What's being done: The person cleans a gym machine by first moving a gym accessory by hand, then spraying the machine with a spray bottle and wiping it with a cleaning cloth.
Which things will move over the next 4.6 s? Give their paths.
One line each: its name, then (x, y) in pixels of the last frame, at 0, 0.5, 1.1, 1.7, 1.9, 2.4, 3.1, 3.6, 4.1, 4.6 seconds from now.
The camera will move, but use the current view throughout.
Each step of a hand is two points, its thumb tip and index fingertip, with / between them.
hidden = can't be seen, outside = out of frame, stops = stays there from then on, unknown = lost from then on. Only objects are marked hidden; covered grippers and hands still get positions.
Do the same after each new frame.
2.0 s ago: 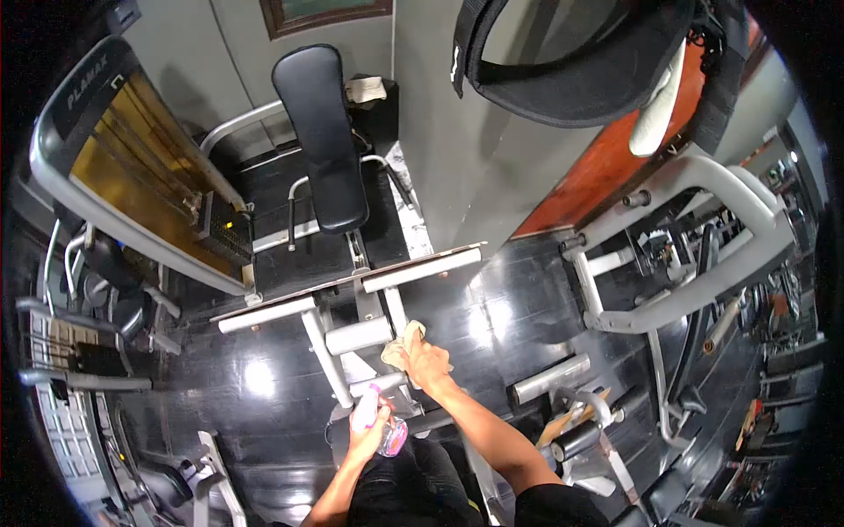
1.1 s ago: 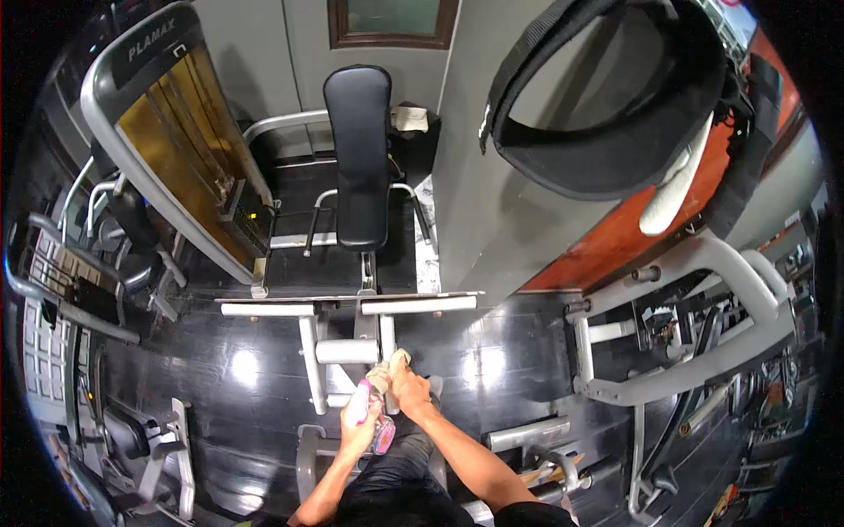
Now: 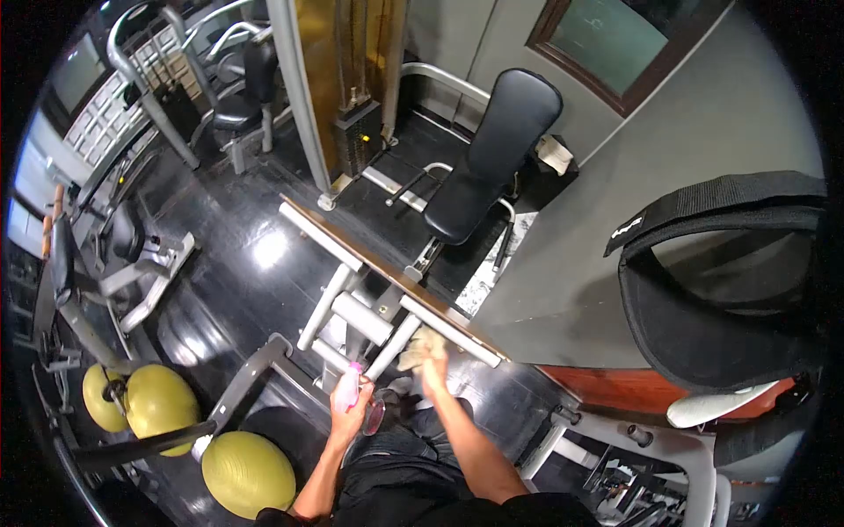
pink and white spray bottle: (357, 399) (393, 440) (433, 472) (430, 487) (422, 493) (422, 489) (421, 491) (421, 490) (417, 496) (414, 493)
beige cleaning cloth: (421, 349) (428, 358) (393, 408) (390, 396) (406, 357) (395, 382) (369, 408) (389, 393) (417, 347) (470, 364)
left hand: (369, 385)/(366, 381) (398, 423)/(393, 422) (441, 458)/(435, 458) (437, 474)/(432, 474) (427, 480)/(422, 479) (429, 478)/(423, 477) (428, 480)/(423, 479) (428, 478)/(422, 477) (423, 483)/(416, 483) (418, 481)/(413, 480)
right hand: (424, 345)/(422, 343) (427, 354)/(428, 348) (401, 393)/(399, 389) (392, 391)/(391, 381) (399, 372)/(400, 362) (404, 379)/(401, 372) (381, 388)/(370, 386) (409, 372)/(398, 370) (425, 336)/(422, 324) (487, 361)/(472, 352)

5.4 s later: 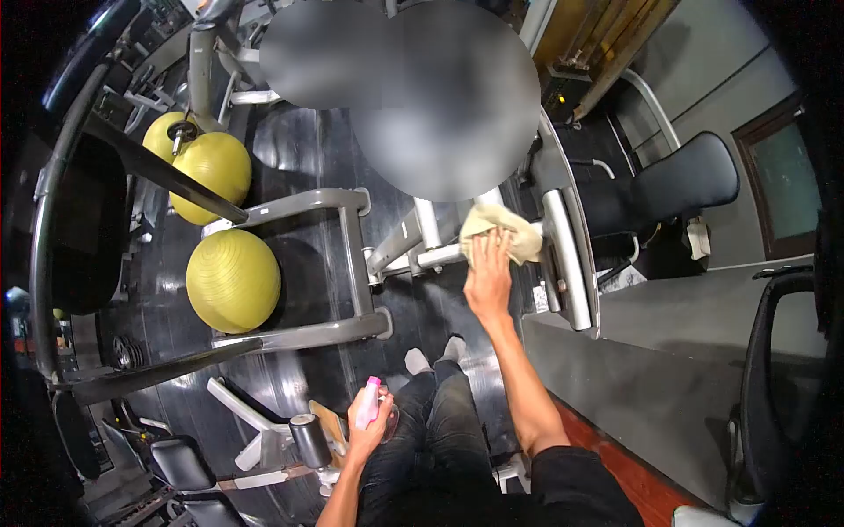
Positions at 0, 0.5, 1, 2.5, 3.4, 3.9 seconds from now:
pink and white spray bottle: (373, 407) (365, 411) (322, 442) (135, 510) outside outside
beige cleaning cloth: (501, 233) (384, 321) (362, 353) (143, 369) (74, 452) hidden
left hand: (389, 397)/(385, 393) (378, 397)/(372, 392) (327, 423)/(318, 418) (114, 487)/(119, 489) (183, 525)/(186, 518) outside/(206, 522)
right hand: (478, 268)/(480, 241) (398, 305)/(394, 294) (365, 363)/(358, 353) (146, 371)/(136, 353) (96, 483)/(92, 483) unknown

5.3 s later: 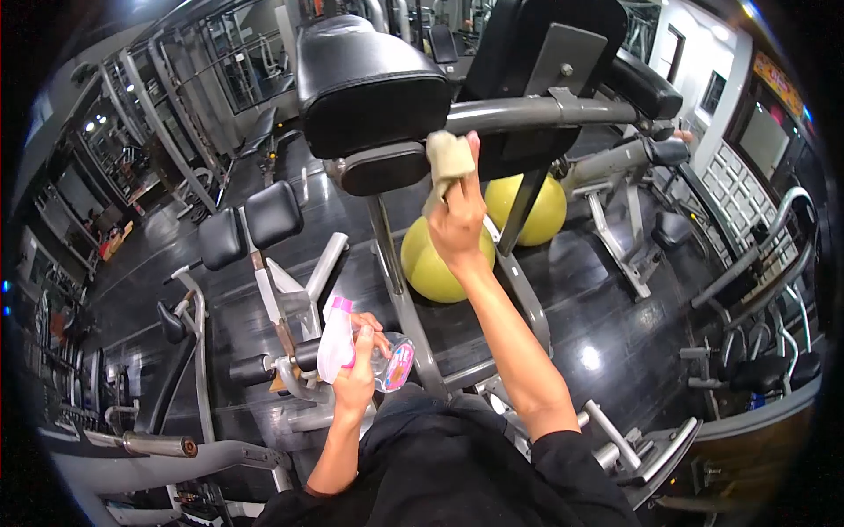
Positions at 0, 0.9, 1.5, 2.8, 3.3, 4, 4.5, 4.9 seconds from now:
pink and white spray bottle: (359, 349) (399, 324) (534, 304) (652, 256) (663, 236) (664, 244) (669, 225) (678, 203)
beige cleaning cloth: (448, 165) (505, 225) (624, 356) (671, 364) (687, 315) (685, 317) (695, 288) (711, 240)
left hand: (368, 328)/(367, 326) (421, 314)/(418, 307) (556, 313)/(554, 305) (661, 268)/(660, 265) (672, 251)/(673, 248) (670, 256)/(670, 254) (674, 235)/(675, 233) (684, 210)/(683, 209)
right hand: (445, 184)/(441, 153) (502, 240)/(511, 213) (629, 370)/(636, 352) (680, 368)/(680, 368) (699, 323)/(695, 322) (692, 323)/(691, 330) (695, 287)/(698, 295) (713, 242)/(715, 243)

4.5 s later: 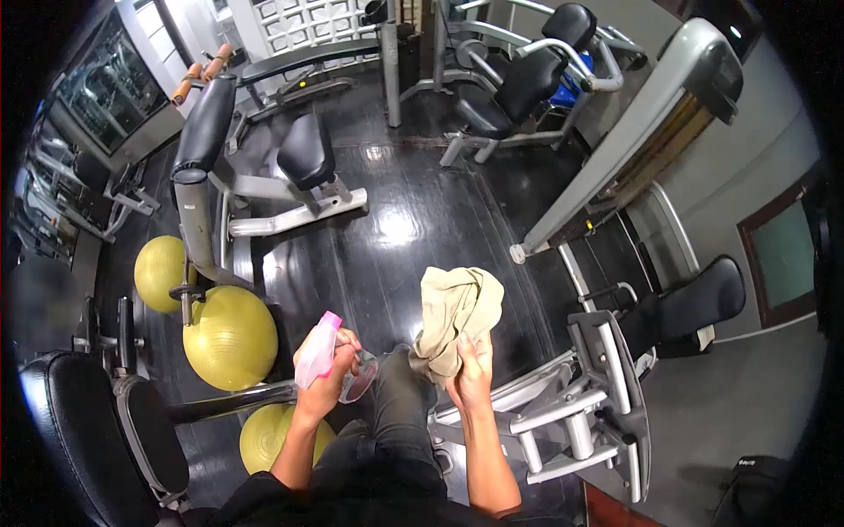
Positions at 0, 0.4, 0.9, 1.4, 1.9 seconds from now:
pink and white spray bottle: (330, 357) (288, 322) (257, 411) outside outside
beige cleaning cloth: (455, 318) (381, 226) (199, 244) outside outside
left hand: (350, 349)/(346, 341) (305, 309)/(301, 302) (269, 385)/(260, 384) outside outside
right hand: (459, 336)/(464, 306) (391, 234)/(387, 208) (221, 264)/(205, 237) outside unknown

